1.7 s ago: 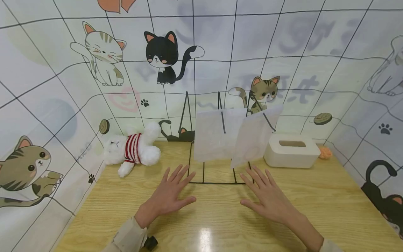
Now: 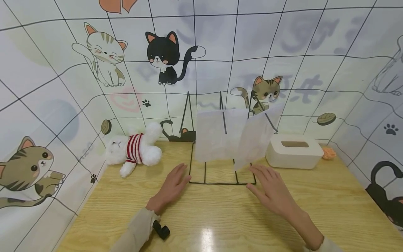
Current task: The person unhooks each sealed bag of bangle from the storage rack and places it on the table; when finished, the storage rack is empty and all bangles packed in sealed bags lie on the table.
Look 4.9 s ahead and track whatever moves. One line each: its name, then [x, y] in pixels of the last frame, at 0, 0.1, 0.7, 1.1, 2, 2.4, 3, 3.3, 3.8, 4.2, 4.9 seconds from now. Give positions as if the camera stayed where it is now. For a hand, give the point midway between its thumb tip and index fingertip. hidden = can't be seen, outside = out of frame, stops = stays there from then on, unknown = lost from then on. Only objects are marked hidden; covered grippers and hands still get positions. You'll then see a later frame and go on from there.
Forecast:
right hand: [251, 177] [252, 176] [266, 154] [289, 131] [288, 118] [284, 118] [283, 118] [288, 120] [292, 120] stops

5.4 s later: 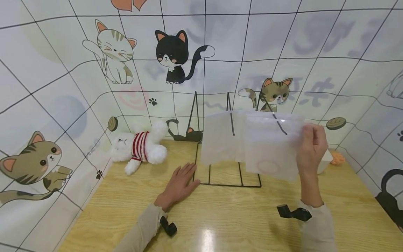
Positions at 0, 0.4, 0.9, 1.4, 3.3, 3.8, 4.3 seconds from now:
sealed bag with pink bangle: [275, 145] [278, 148] [281, 153] [285, 156] hidden hidden hidden
right hand: [309, 126] [312, 128] [316, 131] [320, 132] unknown

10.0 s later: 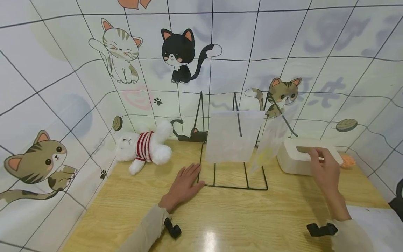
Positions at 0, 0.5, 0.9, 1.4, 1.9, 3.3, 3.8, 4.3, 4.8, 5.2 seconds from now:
sealed bag with yellow bangle: [269, 143] [269, 143] [269, 143] [269, 142] [269, 142] [277, 142] [279, 144] stops
right hand: [316, 150] [311, 136] [303, 130] [294, 128] [295, 128] [307, 128] [310, 125] [312, 124] [314, 124] [316, 125]

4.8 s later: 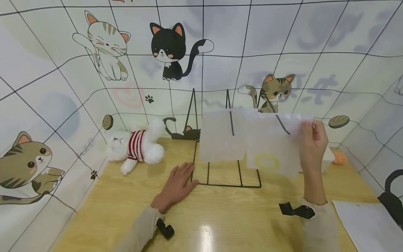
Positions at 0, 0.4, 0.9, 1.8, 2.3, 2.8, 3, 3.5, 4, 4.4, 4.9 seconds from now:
sealed bag with yellow bangle: [275, 143] [274, 144] [277, 145] [285, 150] [288, 153] [290, 154] [292, 154] [295, 156] [292, 165] [292, 197] [291, 231]
right hand: [306, 121] [309, 122] [312, 123] [317, 126] [321, 127] [326, 129] [327, 129] [333, 130] [326, 139] [319, 172] [322, 199]

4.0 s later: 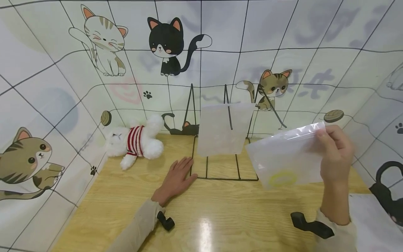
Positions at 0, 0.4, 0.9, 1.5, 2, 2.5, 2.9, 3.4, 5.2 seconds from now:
sealed bag with yellow bangle: [288, 157] [288, 188] [287, 221] [286, 212] [283, 211] [288, 213] [295, 217] [307, 218] hidden
right hand: [321, 132] [314, 163] [316, 190] [314, 180] [307, 178] [309, 181] [313, 185] [324, 187] unknown

